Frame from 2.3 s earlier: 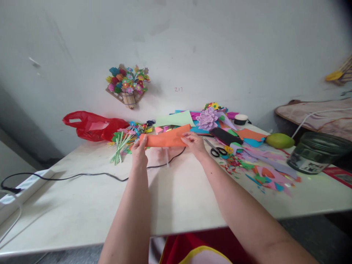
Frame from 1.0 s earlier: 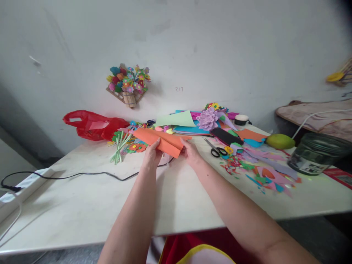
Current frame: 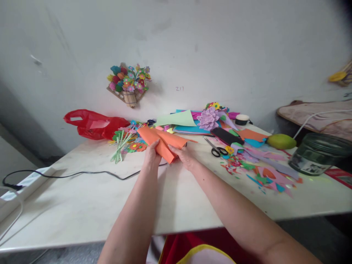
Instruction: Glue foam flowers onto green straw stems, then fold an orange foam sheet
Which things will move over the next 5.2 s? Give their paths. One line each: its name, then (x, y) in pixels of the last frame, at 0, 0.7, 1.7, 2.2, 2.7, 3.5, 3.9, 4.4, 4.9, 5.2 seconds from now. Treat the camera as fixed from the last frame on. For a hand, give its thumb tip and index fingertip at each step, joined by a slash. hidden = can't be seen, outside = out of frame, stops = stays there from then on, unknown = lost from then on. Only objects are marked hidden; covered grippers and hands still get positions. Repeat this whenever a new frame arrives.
orange foam sheet: (164, 142) (164, 142) (153, 140) (150, 140) (149, 141) (155, 136) (155, 138) (157, 138) (160, 137) (160, 138)
left hand: (160, 140)/(157, 137) (161, 140)/(160, 137) (152, 138)/(151, 137) (149, 139)/(150, 137) (148, 140)/(146, 137) (156, 136)/(155, 136) (155, 137)/(154, 135) (156, 137)/(156, 136) (158, 137)/(161, 136) (155, 137)/(160, 135)
right hand: (170, 146)/(169, 142) (167, 150)/(170, 143) (166, 147)/(170, 153) (167, 155)/(164, 149) unknown

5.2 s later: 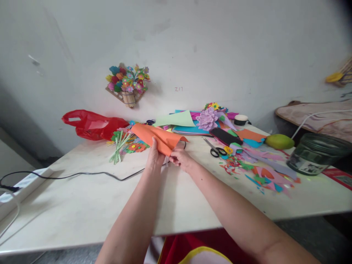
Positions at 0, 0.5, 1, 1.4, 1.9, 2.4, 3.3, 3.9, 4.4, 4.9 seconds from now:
left hand: (154, 137)/(159, 135) (155, 138)/(158, 136) (152, 138)/(157, 135) (148, 139)/(157, 134) (153, 138)/(155, 136) (151, 138)/(155, 134) (137, 139)/(149, 133) (147, 142)/(147, 139) (140, 137)/(145, 135) (142, 135)/(142, 139)
right hand: (170, 155)/(171, 155) (168, 156)/(170, 156) (169, 153)/(169, 155) (170, 153)/(173, 154) (170, 154)/(173, 153) (170, 154)/(171, 153) (172, 151)/(172, 149) (172, 153)/(171, 151) (175, 149)/(174, 147) (182, 145)/(180, 143)

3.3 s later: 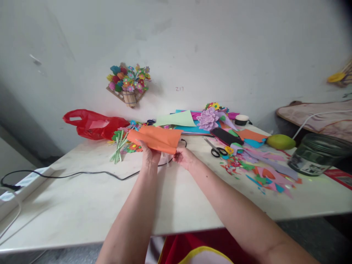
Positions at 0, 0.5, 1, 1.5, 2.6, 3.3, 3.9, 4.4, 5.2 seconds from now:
orange foam sheet: (156, 138) (158, 143) (159, 142) (162, 141) (165, 141) (156, 139) (158, 138) (153, 141) (155, 141)
left hand: (138, 138)/(149, 133) (148, 142)/(148, 139) (141, 137)/(145, 135) (143, 135)/(143, 139) (145, 139)/(142, 143) (157, 137)/(159, 135) (154, 137)/(158, 134) (152, 139)/(154, 138) (154, 140)/(157, 139)
right hand: (173, 151)/(172, 149) (172, 153)/(172, 151) (175, 149)/(174, 147) (182, 145)/(181, 143) (185, 146)/(185, 143) (173, 152)/(173, 151) (171, 155)/(174, 155) (172, 155)/(170, 152) (170, 153)/(169, 157)

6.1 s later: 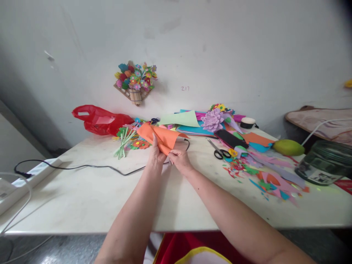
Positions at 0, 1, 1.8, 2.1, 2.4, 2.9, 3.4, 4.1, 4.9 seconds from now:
orange foam sheet: (160, 137) (155, 136) (162, 136) (174, 135) (174, 136) (184, 140) (187, 144) (182, 140) (177, 128)
left hand: (154, 134)/(162, 132) (153, 134)/(160, 131) (165, 135)/(165, 133) (170, 137)/(168, 135) (172, 139)/(168, 135) (178, 148)/(173, 139) (180, 146)/(169, 144) (172, 139)/(167, 140) (166, 134)/(167, 135)
right hand: (169, 154)/(170, 161) (170, 155)/(173, 157) (180, 140)/(177, 140) (190, 136)/(187, 134) (198, 133)/(195, 133) (198, 132)/(201, 126) (200, 131)/(203, 125) (189, 140)/(187, 133) (166, 156)/(165, 147)

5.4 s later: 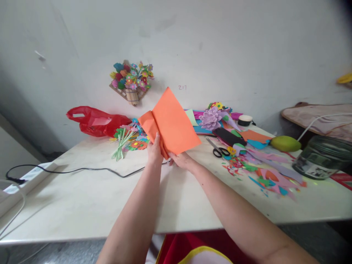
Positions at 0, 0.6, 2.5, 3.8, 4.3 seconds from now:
orange foam sheet: (170, 125) (163, 129) (171, 130) (166, 127) (157, 121)
left hand: (158, 133)/(160, 134) (145, 131)/(156, 129) (132, 131)/(135, 133) (160, 133)/(159, 132) (152, 129)/(149, 128)
right hand: (167, 153)/(164, 153) (165, 153)/(166, 159) (181, 148)/(181, 153) (173, 153)/(174, 154) (172, 153)/(174, 153)

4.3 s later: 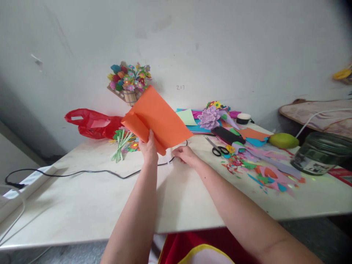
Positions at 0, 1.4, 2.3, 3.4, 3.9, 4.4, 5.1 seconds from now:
orange foam sheet: (156, 122) (171, 132) (171, 128) hidden (183, 126) (182, 129) (166, 124)
left hand: (151, 130)/(148, 129) (165, 141)/(157, 141) (164, 141)/(157, 139) unknown
right hand: (171, 153)/(173, 153) (178, 145)/(179, 140) (176, 148)/(176, 137) unknown

